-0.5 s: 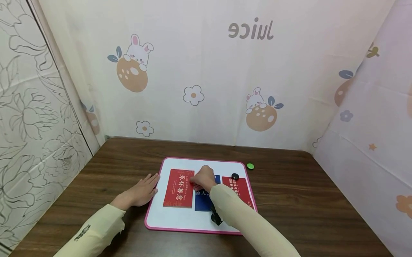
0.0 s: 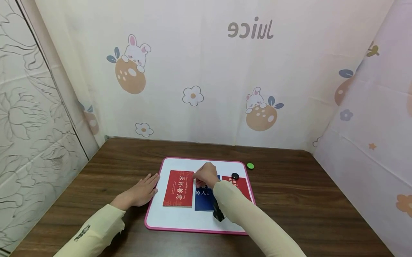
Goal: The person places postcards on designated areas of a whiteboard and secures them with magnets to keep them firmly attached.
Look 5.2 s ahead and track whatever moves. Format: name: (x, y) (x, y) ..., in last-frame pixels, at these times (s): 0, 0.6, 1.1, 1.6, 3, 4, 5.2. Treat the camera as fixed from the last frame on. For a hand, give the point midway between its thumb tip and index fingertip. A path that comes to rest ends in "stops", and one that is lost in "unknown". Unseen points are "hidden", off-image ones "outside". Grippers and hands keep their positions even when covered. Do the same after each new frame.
right hand: (199, 177) (212, 168) (225, 163) (237, 161) (261, 163) (260, 166) (260, 166)

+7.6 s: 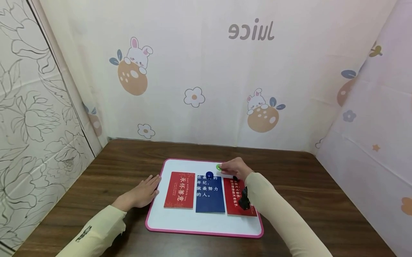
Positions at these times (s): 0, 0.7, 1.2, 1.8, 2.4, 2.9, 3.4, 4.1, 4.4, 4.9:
green round magnet: (220, 167) (209, 168) (201, 169) (194, 169) (189, 169) (186, 170) stops
right hand: (227, 166) (216, 168) (208, 168) (201, 168) (195, 167) (192, 167) stops

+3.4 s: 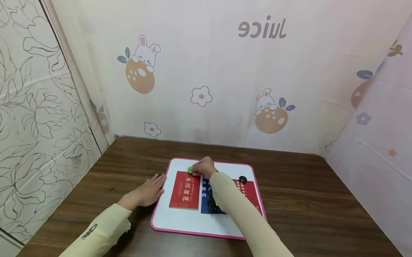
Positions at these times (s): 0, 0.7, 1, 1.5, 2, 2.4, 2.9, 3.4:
right hand: (197, 168) (196, 169) (196, 169) (196, 169) (197, 169) (201, 169) (217, 165) (234, 164)

